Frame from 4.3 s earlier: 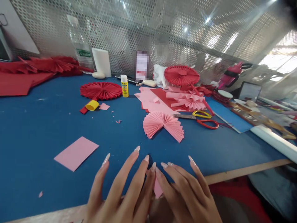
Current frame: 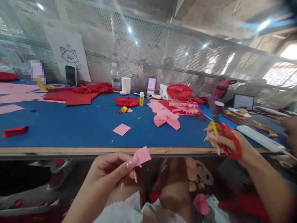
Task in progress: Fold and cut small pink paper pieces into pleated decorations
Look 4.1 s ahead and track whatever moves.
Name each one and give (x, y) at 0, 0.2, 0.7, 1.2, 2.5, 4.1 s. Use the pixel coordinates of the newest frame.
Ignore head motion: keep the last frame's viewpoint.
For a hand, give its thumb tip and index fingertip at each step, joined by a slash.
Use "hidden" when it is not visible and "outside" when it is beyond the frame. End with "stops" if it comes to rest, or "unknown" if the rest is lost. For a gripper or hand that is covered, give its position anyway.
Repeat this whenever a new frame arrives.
small folded pink paper: (142, 156) (145, 153) (152, 146) (155, 142) (146, 141) (148, 138)
red and yellow scissors: (218, 126) (213, 159) (176, 174) (163, 166) (203, 125) (196, 123)
left hand: (136, 160)/(134, 170) (139, 161)/(138, 166) (146, 157)/(144, 162) (153, 150)/(151, 157) (141, 145)/(140, 152) (140, 148)/(145, 143)
right hand: (209, 134)/(206, 135) (214, 175)/(186, 160) (169, 172)/(171, 196) (157, 186)/(151, 184) (200, 129)/(208, 133) (150, 138)/(150, 135)

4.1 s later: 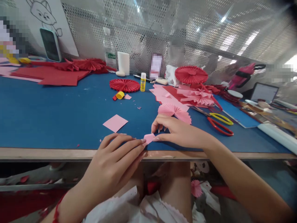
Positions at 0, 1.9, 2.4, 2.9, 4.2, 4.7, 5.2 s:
small folded pink paper: (149, 139) (142, 134) (149, 154) (163, 194) (157, 176) (157, 179) (155, 174)
right hand: (153, 138)/(153, 134) (145, 131)/(146, 129) (157, 149)/(156, 151) (163, 173)/(171, 190) (171, 154)/(162, 164) (159, 155)/(167, 174) (154, 155)/(163, 173)

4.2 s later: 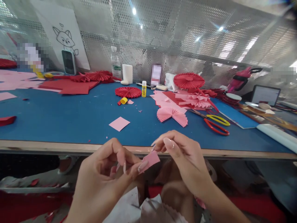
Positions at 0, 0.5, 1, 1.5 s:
left hand: (143, 160)/(118, 169) (149, 165)/(122, 169) (153, 159)/(128, 162) (152, 154)/(132, 156)
right hand: (161, 142)/(154, 151) (152, 144)/(159, 160) (150, 146)/(157, 161) (152, 141)/(156, 155)

